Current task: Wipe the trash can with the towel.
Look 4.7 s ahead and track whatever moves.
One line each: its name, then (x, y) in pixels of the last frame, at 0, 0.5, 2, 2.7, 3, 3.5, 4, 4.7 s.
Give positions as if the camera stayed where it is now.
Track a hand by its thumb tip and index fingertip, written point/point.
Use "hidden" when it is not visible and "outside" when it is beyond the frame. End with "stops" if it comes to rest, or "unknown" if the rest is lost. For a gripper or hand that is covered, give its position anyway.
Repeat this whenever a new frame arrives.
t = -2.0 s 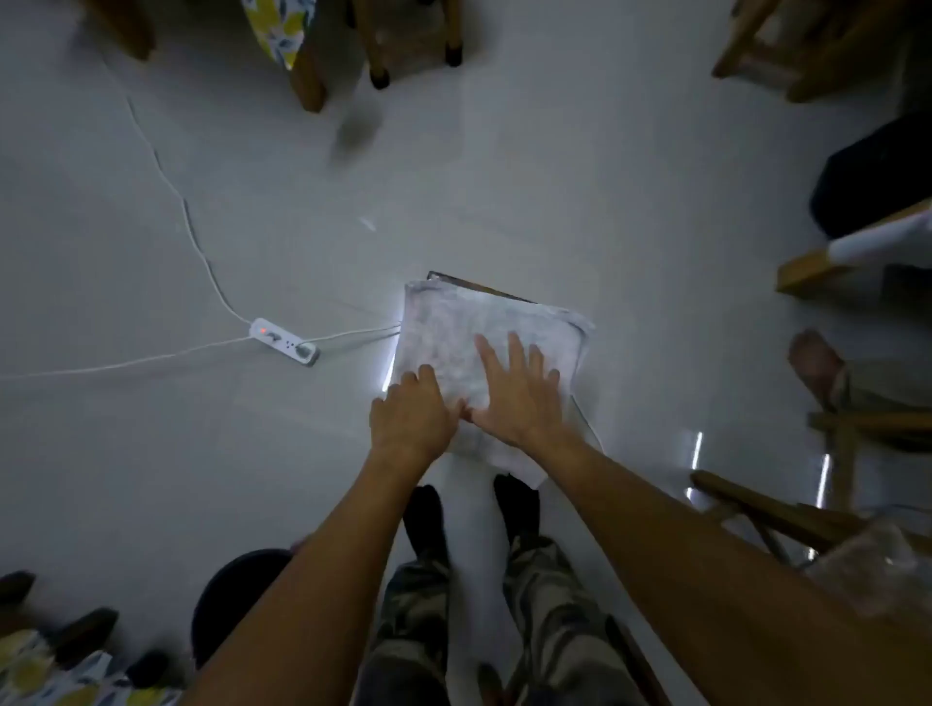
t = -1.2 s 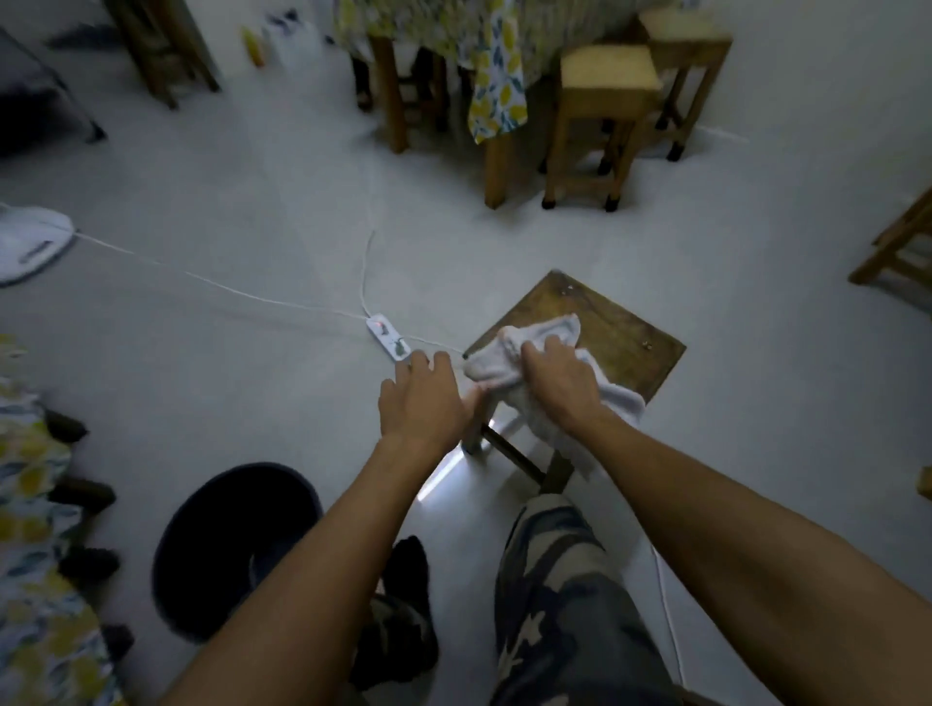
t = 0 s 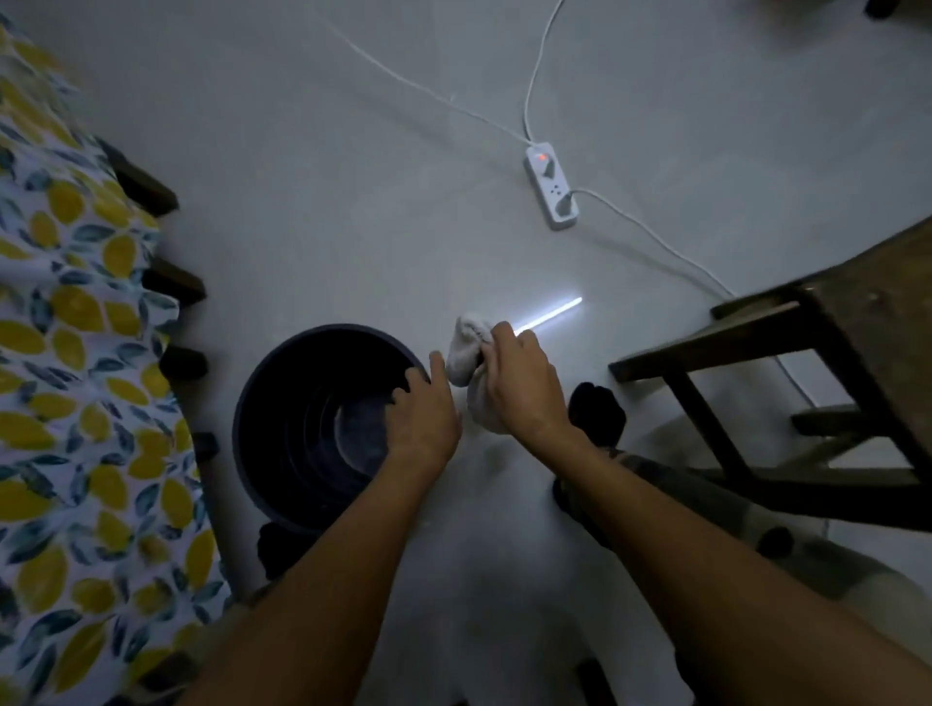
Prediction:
white towel: (476, 370) (479, 380) (380, 414) (457, 397) (366, 394) (411, 386) (384, 381) (402, 397)
black plastic trash can: (335, 429) (397, 414) (426, 411) (417, 414) (423, 412) stops
left hand: (463, 406)/(432, 355) (357, 421)/(324, 364) (386, 446)/(344, 376) (391, 480)/(342, 373) (392, 490)/(342, 382) (391, 477)/(343, 371) (397, 486)/(346, 379) (402, 482)/(350, 376)
right hand: (487, 348)/(495, 342) (498, 324)/(500, 334) (363, 450)/(378, 404) (451, 370)/(466, 334) (376, 448)/(359, 408) (410, 446)/(407, 402) (405, 431)/(393, 385) (405, 446)/(395, 400)

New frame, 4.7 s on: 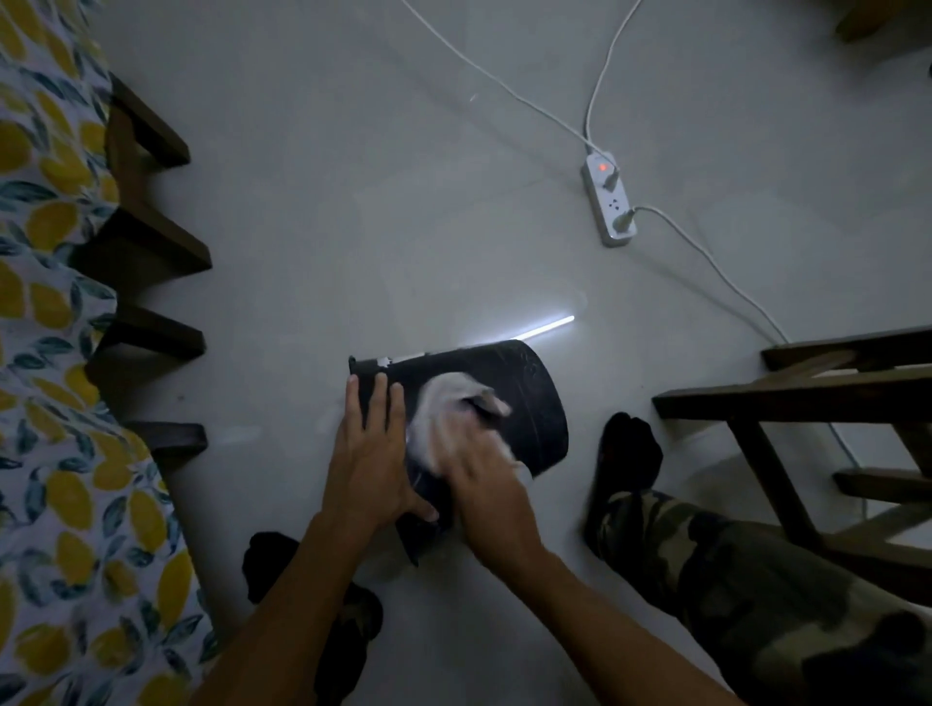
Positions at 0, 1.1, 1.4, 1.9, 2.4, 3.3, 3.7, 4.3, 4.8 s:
white towel: (454, 415) (506, 457) (425, 415) (514, 421) (531, 429) (466, 453) (441, 401) (418, 395) (531, 444)
black plastic trash can: (460, 432) (479, 437) (474, 443) (453, 455) (469, 440) (476, 445) (473, 433) (476, 440) (475, 449)
left hand: (449, 517)/(396, 383) (451, 494)/(377, 379) (452, 497)/(390, 389) (455, 532)/(381, 405) (453, 510)/(383, 376) (460, 529)/(389, 391) (455, 517)/(383, 382) (445, 478)/(386, 388) (458, 543)/(399, 406)
right hand: (452, 473)/(446, 418) (486, 512)/(482, 467) (419, 493)/(426, 438) (516, 398)/(521, 363) (537, 376)/(542, 350) (429, 374)/(417, 356) (437, 491)/(434, 439) (407, 449)/(406, 409) (590, 377)/(583, 386)

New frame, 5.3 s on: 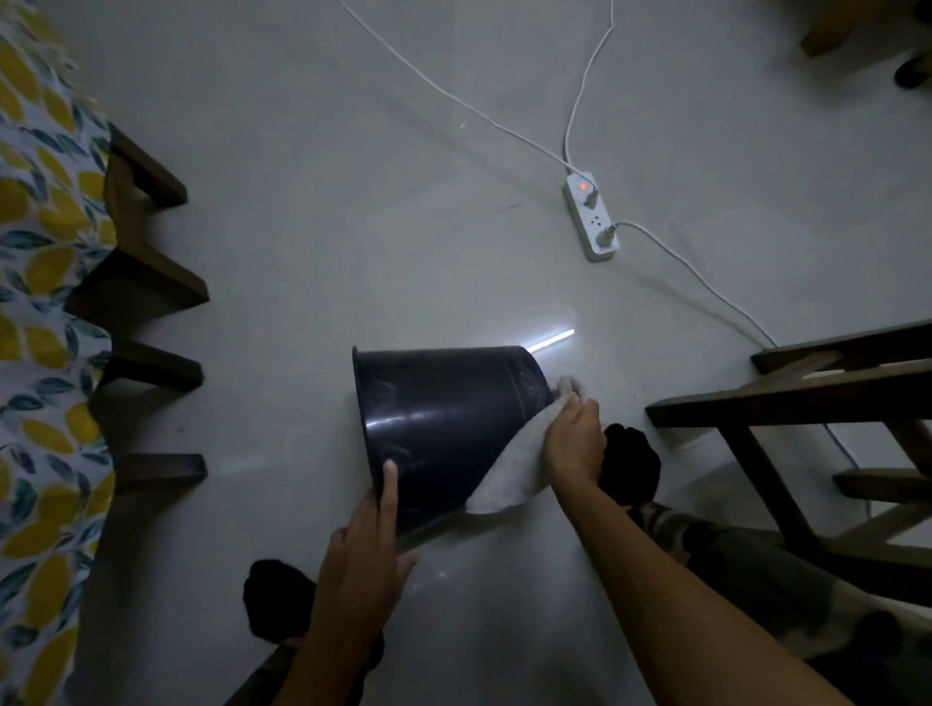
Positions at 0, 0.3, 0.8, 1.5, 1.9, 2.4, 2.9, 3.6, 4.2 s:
white towel: (524, 454) (554, 486) (531, 441) (538, 459) (441, 431) (428, 454) (486, 464) (552, 468) (577, 434)
black plastic trash can: (449, 429) (464, 465) (453, 452) (462, 460) (469, 481) (464, 471) (459, 468) (461, 471) (449, 438)
left hand: (435, 557)/(381, 461) (458, 595)/(423, 570) (439, 477)/(359, 377) (442, 470)/(354, 399) (473, 542)/(406, 426) (469, 524)/(419, 428) (471, 535)/(394, 431) (474, 535)/(403, 408) (454, 544)/(399, 495)
right hand: (579, 397)/(567, 406) (605, 443)/(595, 453) (560, 408)/(548, 411) (541, 464)/(532, 463) (436, 469)/(435, 427) (438, 515)/(433, 460) (456, 529)/(462, 470) (573, 390)/(561, 416) (613, 400)/(595, 413)

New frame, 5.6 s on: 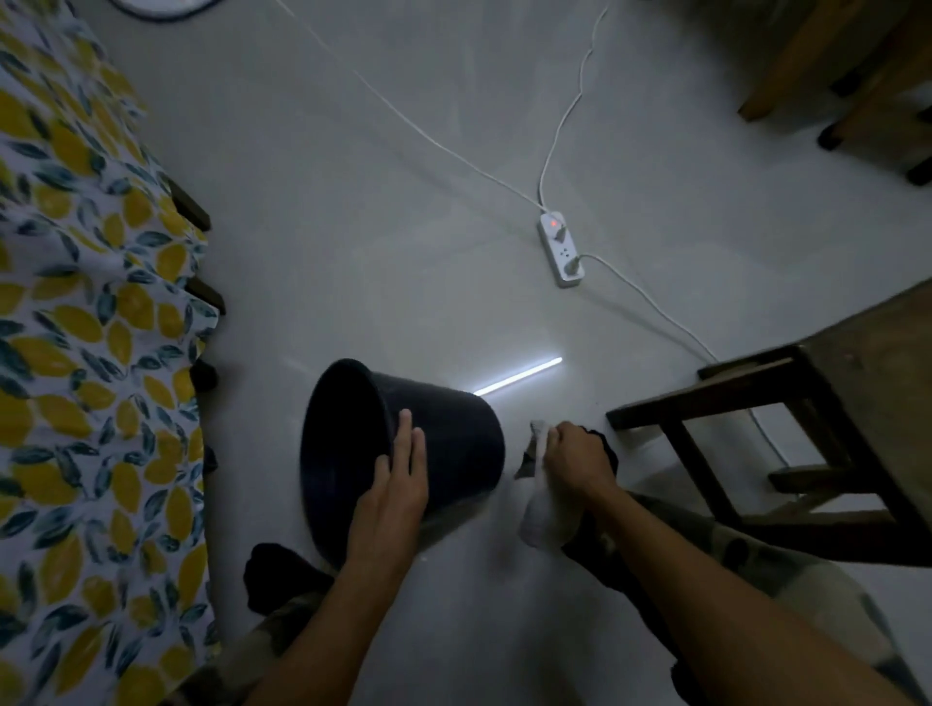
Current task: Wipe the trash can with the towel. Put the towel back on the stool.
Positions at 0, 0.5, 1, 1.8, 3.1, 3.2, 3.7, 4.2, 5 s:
white towel: (546, 491) (564, 496) (555, 505) (530, 498) outside hidden hidden outside outside
black plastic trash can: (400, 459) (368, 496) (398, 506) (397, 495) (427, 434) stops
left hand: (400, 511)/(413, 429) (454, 566)/(481, 518) (495, 553)/(522, 520) (530, 539)/(513, 466) unknown
right hand: (558, 424)/(559, 445) (578, 426)/(571, 445) (569, 437)/(562, 458) (522, 452)/(515, 446) unknown

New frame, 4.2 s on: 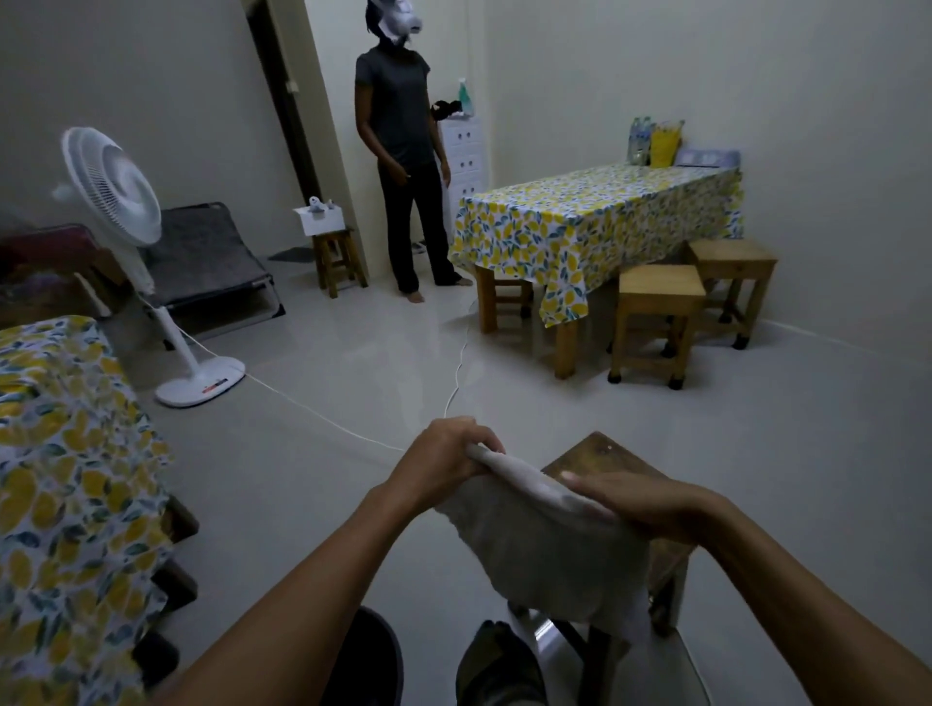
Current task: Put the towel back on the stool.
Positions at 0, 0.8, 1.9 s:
white towel: (553, 542) (593, 558) (609, 525)
left hand: (493, 457)/(498, 456) (479, 477)/(482, 475) (594, 461)/(601, 425)
right hand: (559, 475)/(559, 489) (634, 547)/(639, 542) (668, 503)/(682, 478)

